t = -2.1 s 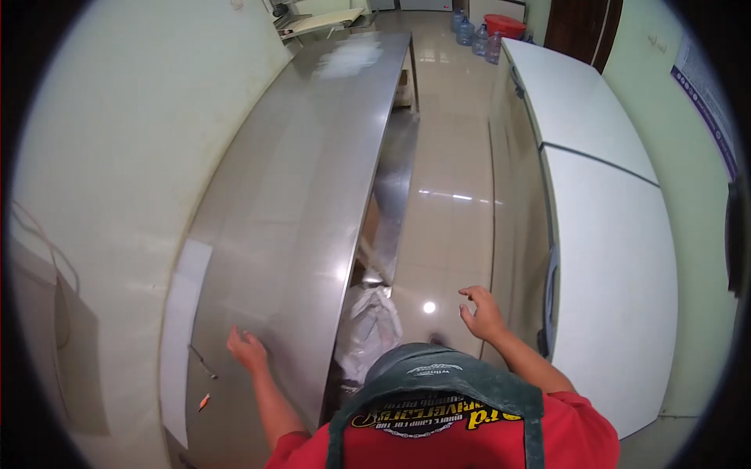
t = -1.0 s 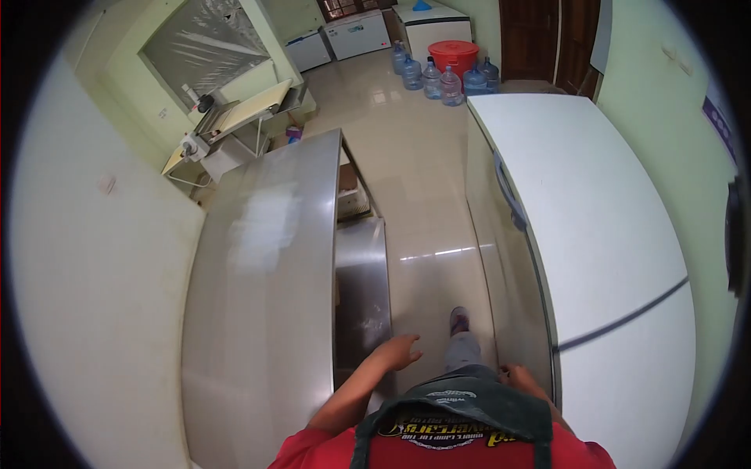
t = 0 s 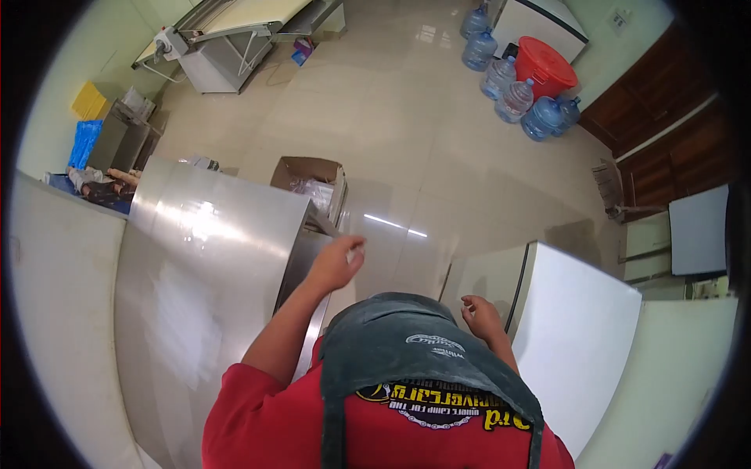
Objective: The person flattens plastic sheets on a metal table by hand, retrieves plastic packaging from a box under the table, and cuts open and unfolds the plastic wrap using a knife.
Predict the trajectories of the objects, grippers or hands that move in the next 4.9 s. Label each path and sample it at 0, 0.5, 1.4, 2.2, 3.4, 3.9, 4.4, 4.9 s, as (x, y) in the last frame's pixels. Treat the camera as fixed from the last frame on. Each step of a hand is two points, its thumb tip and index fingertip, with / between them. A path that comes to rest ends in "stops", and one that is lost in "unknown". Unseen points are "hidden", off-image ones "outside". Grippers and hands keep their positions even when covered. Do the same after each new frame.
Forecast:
clear plastic sheeting: (182, 322) (182, 322) (182, 322) (195, 320) (204, 330) (200, 330) (197, 335) (199, 342)
left hand: (361, 253)/(360, 243) (217, 165)/(205, 192) (212, 177)/(206, 205) (209, 207)/(202, 234) (192, 265)/(196, 286) (192, 212)/(189, 230) (169, 261)/(173, 273) (180, 274)/(180, 296)
right hand: (464, 311)/(465, 300) (465, 140)/(460, 136) (297, 91)/(292, 95) (198, 154)/(194, 159) (185, 243)/(176, 259) (189, 286)/(186, 298) (200, 252)/(185, 273) (206, 220)/(196, 238)

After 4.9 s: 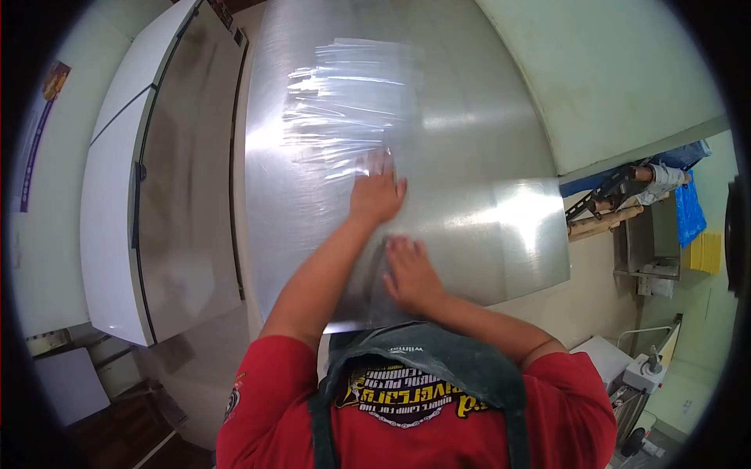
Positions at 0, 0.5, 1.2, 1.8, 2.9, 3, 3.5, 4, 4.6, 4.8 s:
clear plastic sheeting: (354, 115) (362, 115) (364, 110) (354, 113) (353, 119) (361, 118) (361, 123) (373, 121) (374, 116) (379, 121)
left hand: (401, 179)/(386, 152) (413, 266)/(396, 231) (415, 264)/(401, 229) (415, 280)/(398, 247) (398, 169)/(387, 141) (402, 209)/(394, 201) (402, 199)/(389, 168) (422, 279)/(407, 246) (395, 235)/(386, 224) (411, 265)/(400, 237)
right hand: (386, 275)/(391, 244) (371, 177)/(378, 157) (380, 173)/(387, 145) (364, 167)/(374, 144) (382, 291)/(385, 256) (377, 258)/(382, 220) (393, 260)/(400, 227) (378, 172)/(380, 158) (377, 206)/(381, 174) (373, 178)/(377, 152)

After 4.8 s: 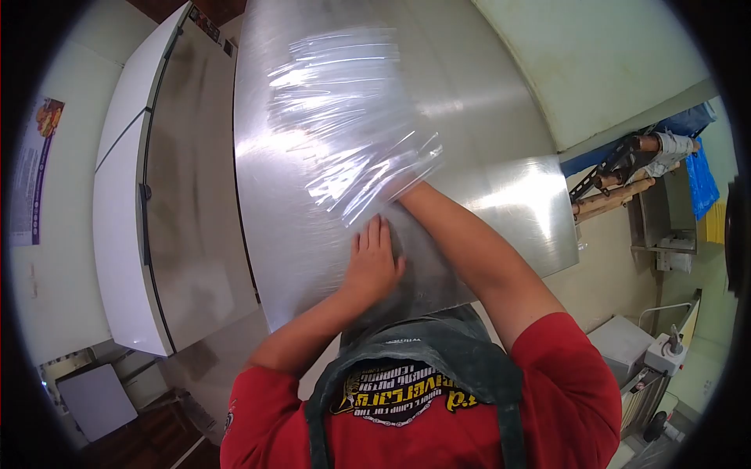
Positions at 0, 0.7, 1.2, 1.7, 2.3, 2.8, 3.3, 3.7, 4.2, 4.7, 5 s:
clear plastic sheeting: (346, 120) (345, 107) (345, 113) (344, 114) (347, 110) (346, 112) (346, 108) (348, 110) (347, 110) (343, 97) (349, 104)
left hand: (402, 260)/(389, 232) (414, 280)/(399, 249) (381, 191)/(378, 169) (392, 189)/(379, 165) (401, 232)/(386, 197) (404, 255)/(384, 225) (377, 192)/(372, 174) (405, 249)/(388, 218) (387, 253)/(376, 228) (370, 164)/(362, 148) (406, 259)/(388, 229)
right hand: (356, 176)/(359, 149) (354, 179)/(356, 143) (378, 257)/(377, 222) (378, 248)/(385, 211) (367, 177)/(374, 151) (367, 177)/(373, 168) (378, 264)/(380, 226) (358, 183)/(370, 171) (358, 192)/(363, 158) (376, 270)/(377, 235) (352, 164)/(363, 143)

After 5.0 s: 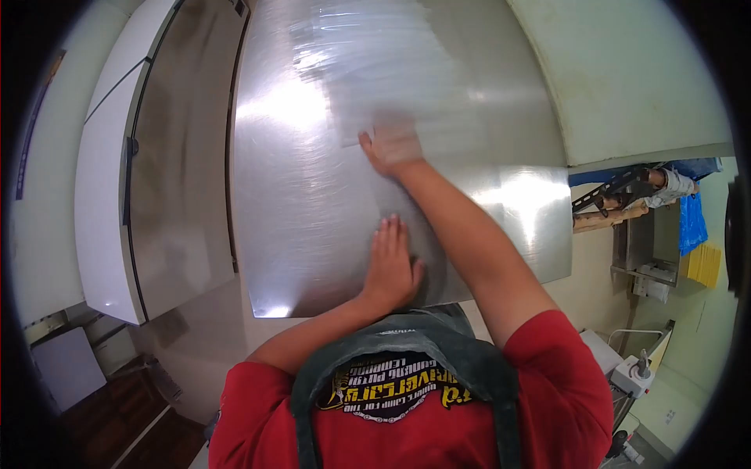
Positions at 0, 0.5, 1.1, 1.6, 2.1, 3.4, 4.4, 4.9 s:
left hand: (412, 249)/(397, 216) (392, 160)/(381, 134) (383, 155)/(372, 137) (392, 181)/(379, 149) (410, 254)/(396, 218) (406, 255)/(392, 221) (389, 171)/(373, 152) (424, 262)/(410, 226)
right hand: (365, 141)/(379, 121) (371, 236)/(378, 194) (374, 253)/(384, 213) (384, 193)/(396, 164) (374, 152)/(383, 143) (369, 153)/(383, 148) (378, 232)/(387, 199) (367, 143)/(379, 146)

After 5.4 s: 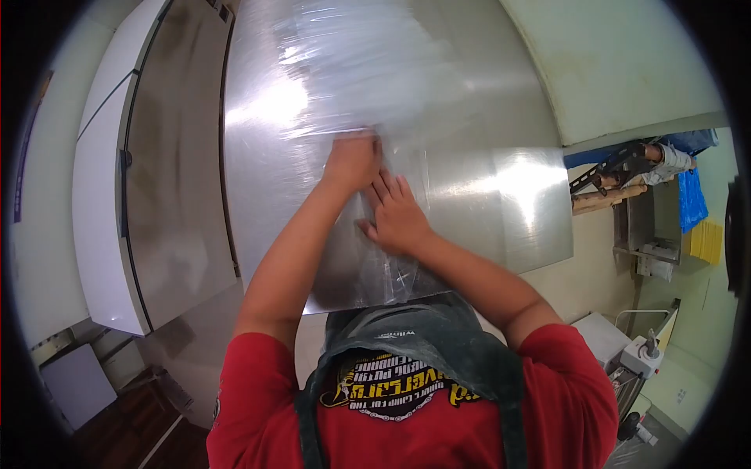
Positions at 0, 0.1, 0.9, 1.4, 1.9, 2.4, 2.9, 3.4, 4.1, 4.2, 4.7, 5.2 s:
clear plastic sheeting: (358, 80) (359, 85) (361, 118) (348, 185) (377, 187) (353, 215) (352, 234) (361, 282) (359, 279) (356, 283) (357, 277) (360, 287)
folded bundle of clear plastic: hidden hidden hidden hidden hidden (390, 309) (390, 309) (382, 298) (386, 299) (384, 297) (379, 291) (380, 287)
left hand: (377, 160)/(369, 155) (374, 168)/(368, 152) (380, 224)/(367, 192) (373, 272)/(369, 239) (375, 265)/(369, 233) (377, 261)/(368, 230) (374, 253)/(366, 224) (387, 283)/(381, 257) (381, 277)/(366, 251) (384, 288)/(369, 263) (381, 288)/(369, 262) (380, 291)/(365, 269)
right hand: (364, 224)/(371, 180) (361, 217)/(366, 173) (388, 248)/(396, 242) (383, 360)/(387, 352) (425, 346)/(425, 347) (432, 345)/(433, 339) (391, 325)/(395, 319) (383, 305)/(385, 301) (403, 293)/(406, 282) (393, 284)/(397, 274) (384, 292)/(385, 277) (388, 287)/(398, 280)

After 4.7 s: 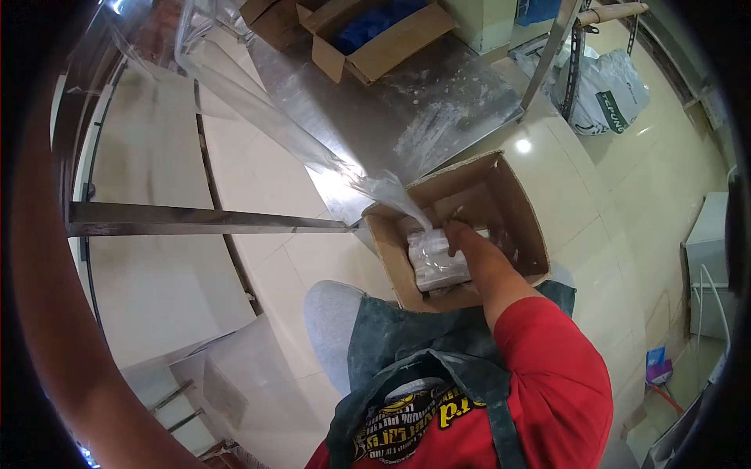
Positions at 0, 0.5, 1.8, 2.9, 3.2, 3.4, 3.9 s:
clear plastic sheeting: (258, 106) (261, 113) (293, 106) (292, 107) (294, 107) (289, 106) (278, 94)
folded bundle of clear plastic: (444, 256) (443, 248) (432, 253) (419, 263) (418, 264) (425, 262) (478, 277)
right hand: (455, 257)/(448, 234) (459, 246)/(471, 230) (441, 244)/(454, 246) (430, 255)/(440, 254) (431, 255)/(435, 256) (437, 250)/(446, 247) (484, 277)/(486, 269)

